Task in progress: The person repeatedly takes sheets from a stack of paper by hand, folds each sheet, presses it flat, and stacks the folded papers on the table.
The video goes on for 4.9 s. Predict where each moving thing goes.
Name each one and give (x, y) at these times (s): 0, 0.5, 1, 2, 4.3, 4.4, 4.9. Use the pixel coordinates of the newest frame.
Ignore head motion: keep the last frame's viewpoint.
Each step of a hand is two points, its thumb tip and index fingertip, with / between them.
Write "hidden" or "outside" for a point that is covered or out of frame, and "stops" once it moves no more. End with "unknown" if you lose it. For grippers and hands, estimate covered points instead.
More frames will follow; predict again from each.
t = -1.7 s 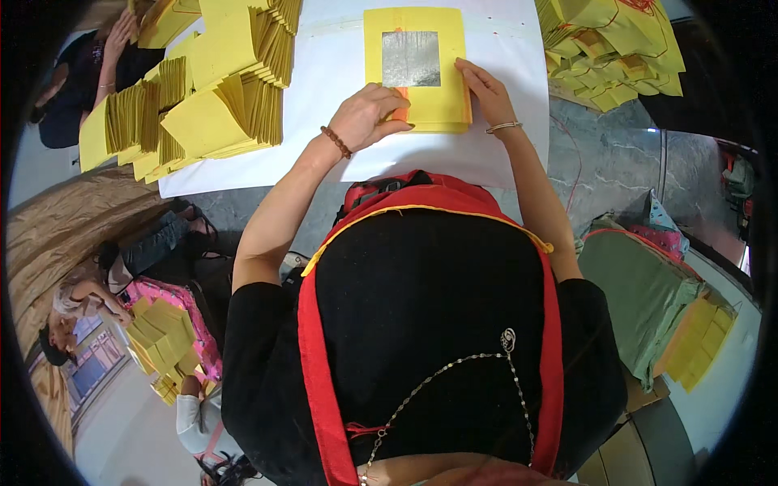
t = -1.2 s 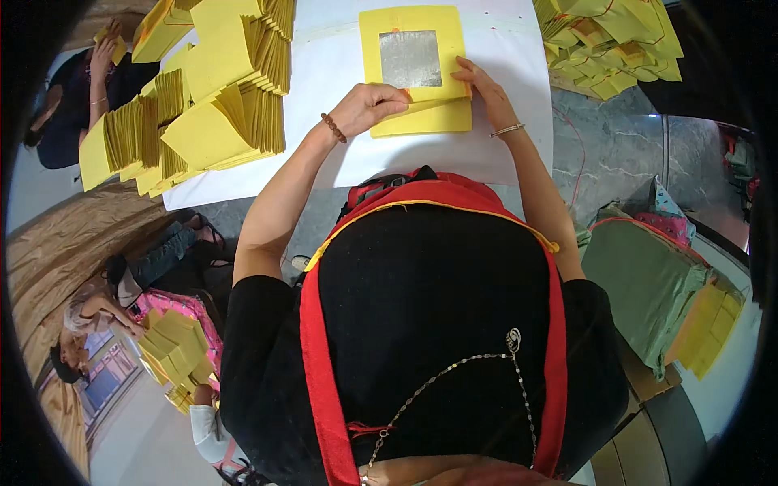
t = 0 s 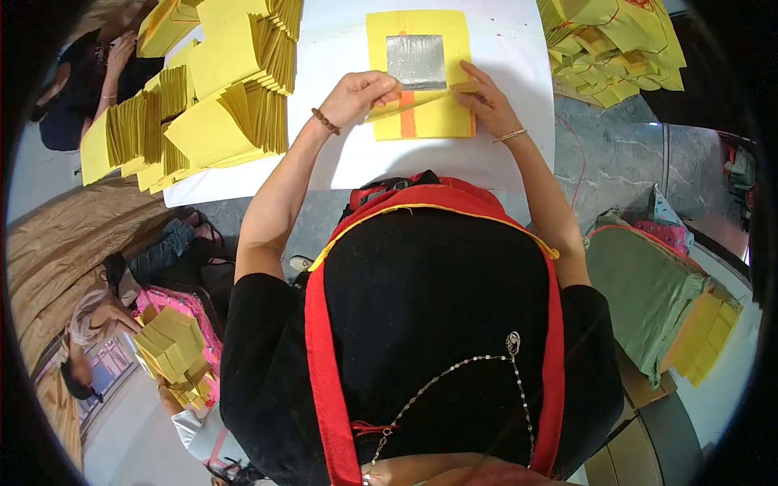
left hand: (392, 83)/(398, 91) (372, 97)/(389, 70) (367, 101)/(379, 80) (374, 93)/(378, 99) (390, 83)/(358, 60) (396, 103)/(357, 75) (394, 106)/(391, 78)
right hand: (460, 97)/(454, 84) (465, 88)/(456, 77) (469, 102)/(462, 84) (460, 75)/(469, 87) (406, 104)/(408, 72) (405, 103)/(407, 72) (411, 100)/(412, 69)

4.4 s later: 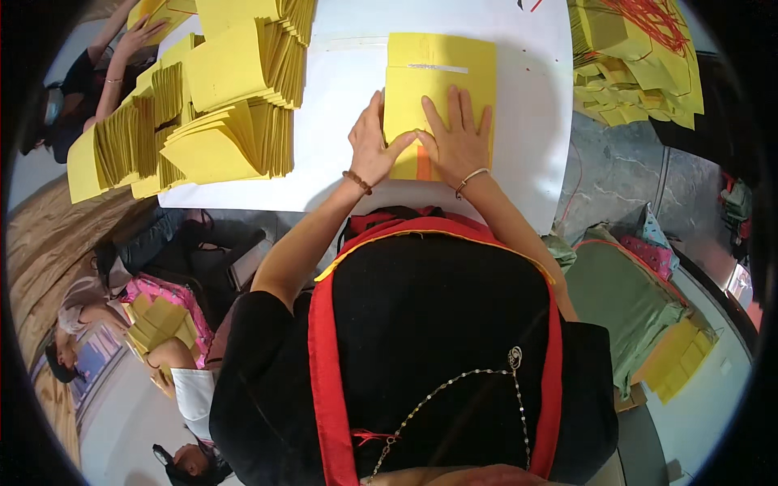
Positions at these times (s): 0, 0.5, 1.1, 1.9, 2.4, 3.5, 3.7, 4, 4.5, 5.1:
yellow paper sheet with silver foil: (440, 107) (442, 107) (444, 111) outside outside outside outside hidden hidden hidden
yellow paper sheet with silver foil: hidden hidden hidden (439, 106) (439, 106) (439, 106) (439, 106) (439, 102) (437, 97) (442, 87)
left hand: (411, 132)/(371, 93) (409, 135)/(408, 102) (430, 142)/(448, 112) outside outside (382, 0)/outside (427, 140)/(438, 109) (420, 172)/(431, 135) (414, 137)/(412, 140) (396, 116)/(405, 97)
right hand: (421, 133)/(427, 100) (428, 132)/(432, 98) (457, 131)/(458, 101) (517, 105)/(505, 97) (504, 110)/(495, 102) (503, 119)/(502, 105) (481, 130)/(481, 114) (481, 126)/(479, 115) (479, 145)/(481, 117) (482, 126)/(479, 114)

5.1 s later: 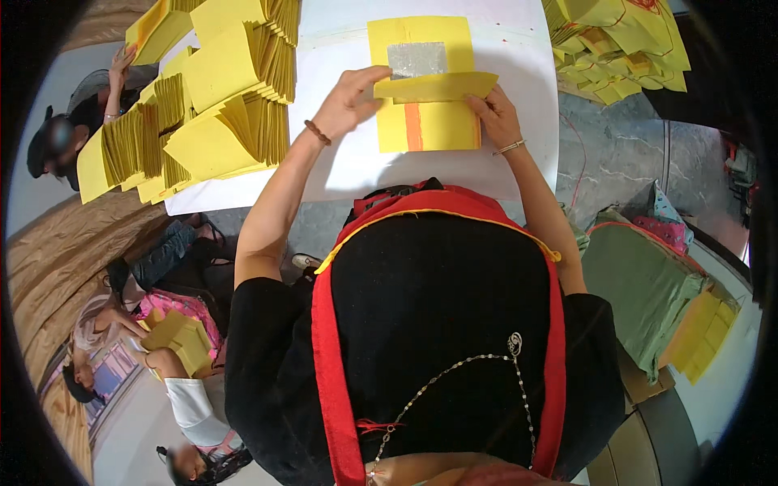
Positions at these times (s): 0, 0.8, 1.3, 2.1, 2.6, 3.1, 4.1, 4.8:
yellow paper sheet with silver foil: (424, 67) (423, 72) (417, 61) (418, 52) (418, 55) (420, 56) (417, 52) outside
left hand: (382, 95)/(389, 78) (381, 82)/(385, 92) (379, 81)/(386, 90) (408, 63)/(403, 42) (431, 77)/(433, 53) (438, 95)/(437, 56) (431, 106)/(437, 76) outside
right hand: (469, 99)/(465, 89) (466, 80)/(468, 83) (467, 68)/(472, 80) (466, 68)/(476, 82) (440, 83)/(449, 53) (436, 96)/(440, 63) (447, 85)/(452, 56) (499, 87)/(495, 73)

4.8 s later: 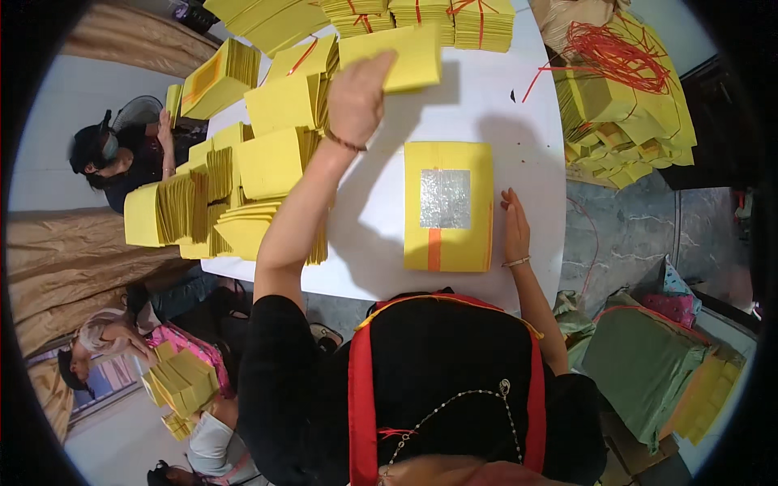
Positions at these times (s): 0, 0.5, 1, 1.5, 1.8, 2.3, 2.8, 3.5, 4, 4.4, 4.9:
yellow paper sheet with silver foil: (391, 58) (386, 49) (381, 53) (380, 85) stops
yellow paper sheet with silver foil: (447, 205) (447, 205) (447, 205) (447, 205) (447, 205) (447, 206) (445, 199) (446, 198) (448, 191) (451, 192) (450, 180)
left hand: (373, 84)/(394, 54) (377, 82)/(387, 59) (396, 96)/(397, 65) (385, 88)/(397, 58) (433, 201)/(443, 178) (432, 264)/(438, 241) (429, 237)/(429, 235) (428, 233)/(427, 234) (401, 203)/(411, 199) (413, 209)/(414, 203) (412, 193)/(406, 207)
right hand: (512, 206)/(510, 190) (500, 215)/(496, 200) (498, 213)/(494, 199) (484, 223)/(494, 200) (477, 228)/(478, 209) (482, 222)/(477, 211) (493, 214)/(478, 212) (496, 214)/(481, 209) (483, 222)/(481, 207) (488, 213)/(483, 203) (486, 197)/(489, 193)

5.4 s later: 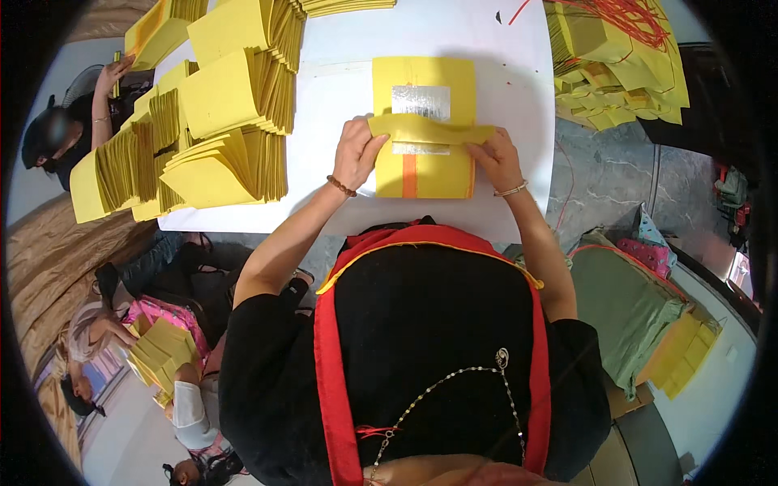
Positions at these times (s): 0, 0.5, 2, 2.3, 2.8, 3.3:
left hand: (383, 136)/(384, 129) (384, 123)/(382, 123) (397, 138)/(400, 146) (395, 143)/(398, 149) (397, 146)/(399, 155) (397, 152)/(400, 161)
right hand: (471, 144)/(473, 136) (467, 124)/(474, 131) (460, 148)/(464, 128) stops

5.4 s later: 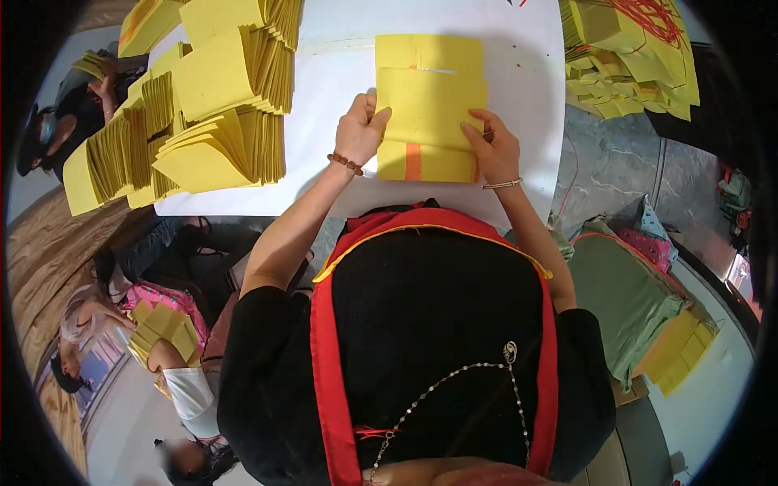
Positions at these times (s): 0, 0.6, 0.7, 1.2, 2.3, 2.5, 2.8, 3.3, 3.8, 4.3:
yellow paper sheet with silver foil: (430, 108) (431, 108) (429, 108) (429, 113) (431, 98) outside outside outside stops
left hand: (384, 111)/(377, 112) (440, 123)/(445, 94) (440, 125)/(446, 94) (419, 123)/(428, 90) (408, 114)/(438, 85) (349, 27)/outside outside outside outside outside
right hand: (465, 127)/(471, 115) (464, 127)/(469, 116) (463, 128)/(471, 111) (422, 136)/(435, 97) (510, 96)/(515, 72) (528, 105)/(528, 93) (516, 111)/(517, 97) (504, 117)/(506, 103) (503, 114)/(502, 102) (498, 110)/(499, 101)

